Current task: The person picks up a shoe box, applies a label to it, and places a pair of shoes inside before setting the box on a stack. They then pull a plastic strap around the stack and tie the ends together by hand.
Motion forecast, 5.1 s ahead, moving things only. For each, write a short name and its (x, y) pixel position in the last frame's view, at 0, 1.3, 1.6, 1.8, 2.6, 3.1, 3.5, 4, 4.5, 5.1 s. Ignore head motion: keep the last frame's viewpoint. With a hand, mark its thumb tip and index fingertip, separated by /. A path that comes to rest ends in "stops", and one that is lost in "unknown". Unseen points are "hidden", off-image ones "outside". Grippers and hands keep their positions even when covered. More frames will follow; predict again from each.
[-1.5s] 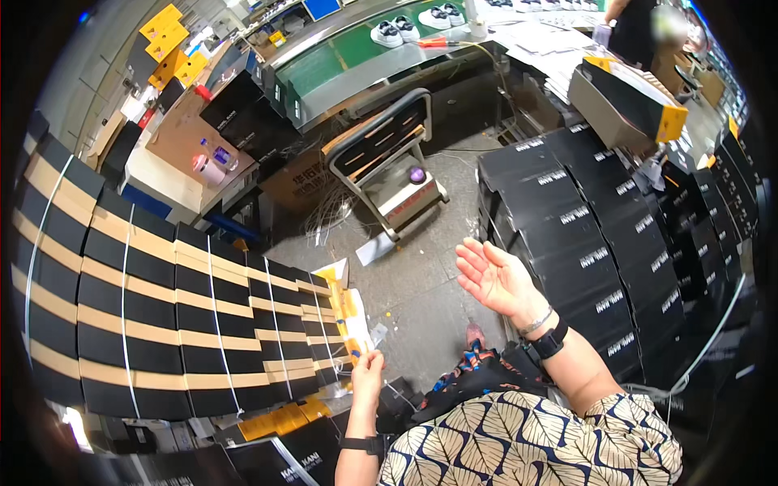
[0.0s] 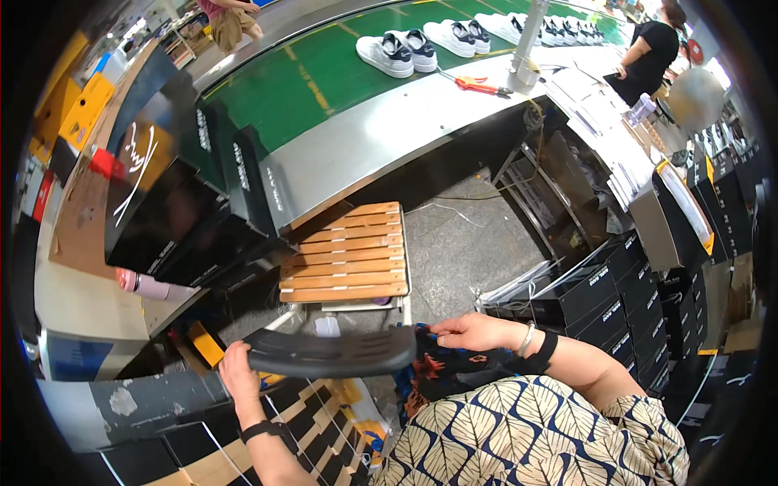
black shoe box: (158, 207) (158, 207) (158, 207) (161, 212) (172, 97) (301, 125) (329, 106) (314, 103) (313, 97) (326, 106)
barcode label: hidden hidden hidden hidden (372, 55) (367, 41) outside (380, 7) stops
right hand: (440, 342)/(431, 328) (486, 199)/(484, 197) (447, 156)/(443, 155) (419, 114)/(415, 114) (375, 58)/(371, 61) (371, 33)/(366, 33) outside outside outside (386, 35)/(375, 29)

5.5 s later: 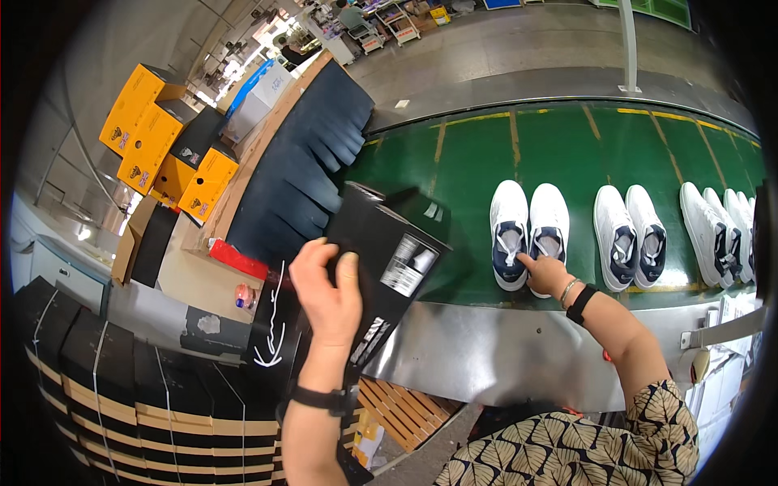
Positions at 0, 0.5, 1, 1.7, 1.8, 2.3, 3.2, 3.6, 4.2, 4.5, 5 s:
black shoe box: (383, 267) (426, 178) stops
black shoe box: (272, 328) (272, 328) (292, 323) (413, 266) (451, 243) (549, 229) (529, 244) (520, 240) (510, 233) (507, 232) (499, 234)
pair of white sneakers: (530, 233) (531, 232) (419, 187) (382, 191) stops
barcode label: hidden hidden hidden hidden hidden (609, 249) (629, 234) (586, 257) (565, 269) (559, 265) (556, 267)
left hand: (357, 260)/(339, 248) (346, 346)/(329, 334) (310, 401)/(282, 389) (294, 345)/(267, 316) (353, 284)/(324, 248) (570, 219)/(561, 181) (568, 239)/(557, 207) (568, 271)/(559, 249) (552, 275)/(537, 273) (546, 276)/(534, 265) (542, 251)/(531, 204)
right hand: (533, 278)/(523, 257) (531, 254)/(527, 240) (416, 212)/(410, 202) (625, 268)/(630, 253) (640, 271)/(644, 261) (611, 263)/(602, 253) (637, 238)/(635, 231) (607, 255)/(610, 249) (580, 265)/(591, 259) (575, 265)/(586, 247) (583, 237)/(586, 218)

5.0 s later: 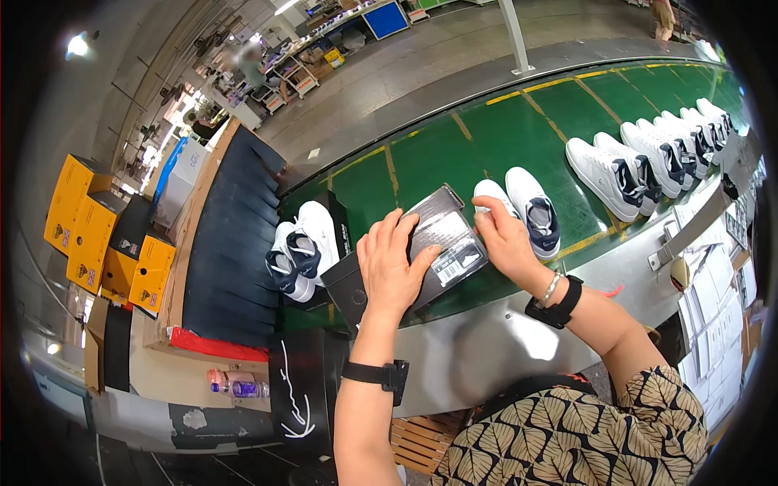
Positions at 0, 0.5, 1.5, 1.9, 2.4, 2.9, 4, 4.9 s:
black shoe box: (413, 253) (406, 257) (379, 241) stops
black shoe box: (306, 391) (306, 391) (306, 391) (313, 387) (332, 387) (360, 333) (467, 245) (455, 244)
pair of white sneakers: (520, 213) (520, 213) (504, 220) (399, 195) (340, 232) stops
left hand: (438, 253)/(414, 216) (405, 238)/(393, 217) (348, 395)/(324, 387) (380, 439)/(351, 435) (383, 441)/(366, 429) (293, 392)/(274, 387) (537, 241)/(519, 220) (523, 235)/(508, 234)
right hand: (475, 227)/(475, 210) (447, 340)/(422, 325) (518, 247)/(509, 240) (410, 204)/(400, 192) (431, 252)/(417, 235) (627, 222)/(627, 219) (551, 221)/(535, 203) (555, 214)/(547, 192)

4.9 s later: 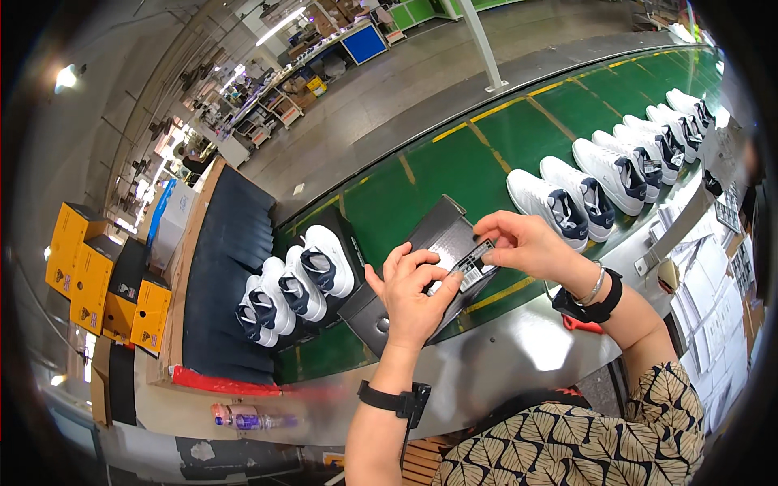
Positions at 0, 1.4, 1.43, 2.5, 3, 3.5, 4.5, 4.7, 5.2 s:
black shoe box: (419, 279) (411, 294) (412, 294) (390, 266) stops
pair of white sneakers: (560, 203) (560, 203) (560, 203) (533, 216) (382, 221) (369, 257) hidden hidden (370, 273)
barcode label: (472, 267) (464, 294) (460, 294) hidden hidden hidden hidden hidden hidden
left hand: (460, 279)/(446, 278) (447, 296)/(406, 254) (438, 291)/(397, 254) (428, 423)/(418, 417) (507, 481)/(499, 484) outside outside outside unknown
right hand: (489, 257)/(481, 235) (494, 241)/(495, 223) (504, 235)/(505, 222) (548, 220)/(536, 212) (394, 220)/(379, 213) (393, 252)/(377, 248) (548, 416)/(540, 410) (542, 434)/(538, 429) outside

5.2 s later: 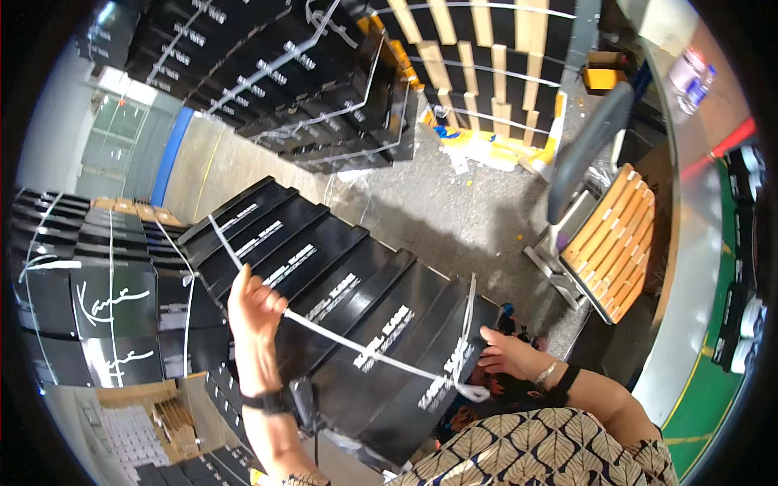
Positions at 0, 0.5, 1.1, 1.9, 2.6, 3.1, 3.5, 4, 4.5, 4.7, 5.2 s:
bundle of black shoe boxes: (346, 316) (565, 469) hidden hidden hidden hidden hidden hidden hidden hidden hidden
white plastic strap: (304, 321) outside hidden hidden hidden hidden hidden hidden hidden hidden hidden
right hand: (488, 331)/(477, 346) (545, 355)/(530, 358) (664, 366)/(663, 364) (702, 356)/(702, 340) (653, 297)/(656, 276) (637, 391)/(638, 372) (691, 354)/(688, 335) (657, 352)/(664, 347) (656, 345)/(656, 341) (655, 346)/(652, 345) (656, 367)/(653, 360)

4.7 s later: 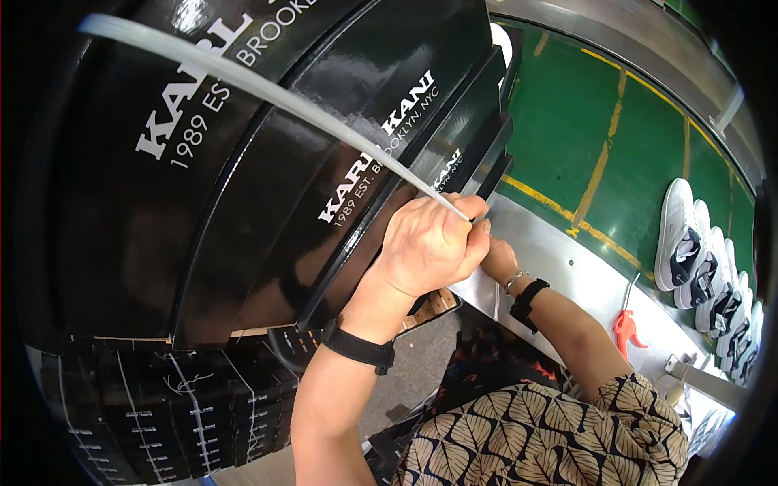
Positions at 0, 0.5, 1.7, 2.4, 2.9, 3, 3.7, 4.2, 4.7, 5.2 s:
white plastic strap: (383, 158) (416, 138) (424, 150) (433, 154) (429, 119) (427, 90) hidden hidden (191, 372) hidden
black shoe box: hidden hidden hidden hidden hidden hidden hidden hidden (710, 139) (622, 314)
left hand: (479, 218)/(475, 211) (487, 217)/(486, 208) (516, 228)/(518, 224) (529, 235)/(532, 228) (548, 246)/(540, 234) (561, 313)/(559, 298) unknown
right hand: (475, 245)/(476, 245) (491, 252)/(481, 256) (486, 258)/(482, 257) (490, 274)/(491, 274) (532, 328)/(534, 309) (556, 306)/(560, 278) unknown

